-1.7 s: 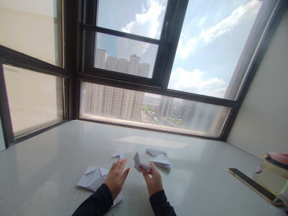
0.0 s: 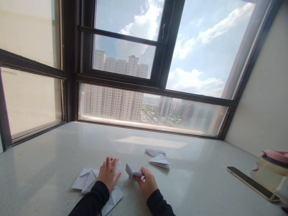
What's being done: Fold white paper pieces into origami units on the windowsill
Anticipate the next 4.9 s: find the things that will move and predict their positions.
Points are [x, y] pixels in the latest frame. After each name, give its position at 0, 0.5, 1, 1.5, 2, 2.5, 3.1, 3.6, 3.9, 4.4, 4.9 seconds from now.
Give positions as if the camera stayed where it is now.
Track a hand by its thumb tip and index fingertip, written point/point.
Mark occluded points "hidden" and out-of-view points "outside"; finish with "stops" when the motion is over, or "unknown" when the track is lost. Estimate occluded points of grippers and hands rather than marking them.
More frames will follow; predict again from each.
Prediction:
white winged origami bundle: [132, 172] [133, 176] [136, 165] [134, 168] [135, 174] [135, 175] [133, 178] [133, 169] [132, 169] [129, 170] [130, 170]
small white winged origami piece: [118, 166] [126, 175] [127, 165] [127, 168] [128, 172] hidden hidden hidden hidden hidden hidden
left hand: [118, 173]/[118, 162] [121, 184]/[129, 158] [127, 168]/[123, 159] [126, 167]/[127, 165] [127, 180]/[132, 171] [131, 176]/[130, 177] [129, 179]/[130, 180] [127, 179]/[127, 161] [129, 186]/[128, 171] [128, 179]/[126, 173] [127, 179]/[125, 172]
right hand: [137, 176]/[138, 179] [134, 177]/[134, 180] [137, 170]/[142, 175] [138, 173]/[141, 176] [135, 177]/[137, 180] [133, 179]/[135, 181] [134, 178]/[131, 178] [136, 175]/[134, 174] [135, 173]/[135, 174] [131, 177]/[131, 177] [131, 176]/[132, 175]

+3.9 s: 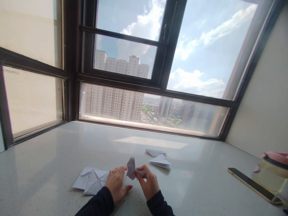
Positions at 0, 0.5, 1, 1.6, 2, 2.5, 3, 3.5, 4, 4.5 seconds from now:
white winged origami bundle: [133, 169] [130, 171] [130, 170] [130, 170] [130, 170] [133, 177] [133, 177] [132, 181] [139, 174] [163, 169]
left hand: [129, 186]/[128, 171] [128, 179]/[126, 173] [127, 179]/[125, 173] [130, 179]/[126, 170] [132, 182]/[127, 165] [129, 177]/[131, 176] [129, 177]/[130, 176] [129, 179]/[132, 180] [127, 178]/[133, 165] [126, 179]/[134, 169]
right hand: [136, 174]/[135, 174] [132, 177]/[132, 177] [131, 176]/[133, 176] [132, 175]/[132, 175] [134, 176]/[133, 176] [136, 179]/[133, 179] [136, 179]/[132, 178] [137, 180]/[133, 180] [145, 177]/[143, 178] [171, 170]/[165, 170]

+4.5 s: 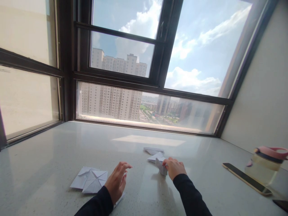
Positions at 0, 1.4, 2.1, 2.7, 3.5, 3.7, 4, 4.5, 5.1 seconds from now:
white square origami unit: [115, 199] [115, 199] [115, 199] [115, 199] [115, 199] [108, 200] [121, 188] [131, 166] [136, 163]
white square origami unit: [95, 181] [95, 181] [95, 181] [95, 181] [95, 181] [100, 185] [99, 181] [111, 170] [124, 175]
left hand: [124, 177]/[133, 168] [122, 179]/[131, 177] [122, 179]/[131, 178] [115, 173]/[123, 170] [107, 159]/[103, 161] [107, 162]/[105, 164] [105, 165]/[98, 167] [115, 160]/[111, 166] [116, 173]/[123, 173]
right hand: [168, 167]/[163, 167] [167, 168]/[158, 160] [167, 165]/[159, 157] [159, 161]/[157, 157] [145, 165]/[142, 164] [113, 214]/[113, 186] [118, 199]/[121, 182] [138, 169]/[136, 174] [144, 164]/[142, 166]

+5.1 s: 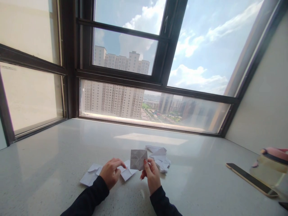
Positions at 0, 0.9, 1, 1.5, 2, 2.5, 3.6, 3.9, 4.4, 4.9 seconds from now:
white square origami unit: [139, 160] [136, 158] [132, 162] [128, 163] [128, 163] [134, 170] [132, 167] hidden hidden hidden
white square origami unit: [91, 175] [91, 175] [91, 175] [91, 175] [91, 175] [91, 175] [125, 180] [124, 182] [124, 181] [128, 177]
left hand: [118, 170]/[125, 169] [124, 164]/[121, 154] [126, 164]/[120, 152] [122, 163]/[125, 156] [128, 166]/[123, 150] [113, 155]/[110, 150] [124, 161]/[121, 162] [124, 161]/[124, 158] [122, 160]/[123, 156] [128, 165]/[127, 161]
right hand: [145, 161]/[144, 164] [143, 163]/[144, 163] [142, 165]/[141, 164] [135, 177]/[128, 166] [137, 171]/[138, 157] [138, 166]/[137, 171] [131, 171]/[126, 171] [128, 174]/[123, 177] [128, 177]/[126, 179] [131, 173]/[129, 174]

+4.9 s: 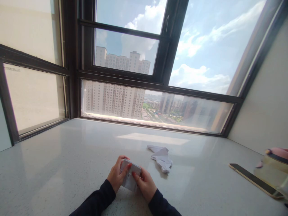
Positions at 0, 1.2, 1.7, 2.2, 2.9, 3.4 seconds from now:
white square origami unit: [130, 176] [134, 169] [135, 174] [148, 191] [163, 189] [172, 187]
left hand: [130, 165]/[128, 161] [130, 171]/[130, 163] [132, 173]/[131, 166] [130, 173]/[131, 167] [130, 175]/[132, 170] [129, 175]/[132, 170]
right hand: [133, 173]/[131, 174] [136, 173]/[135, 171] [139, 169]/[138, 169] [149, 183]/[150, 177] unknown

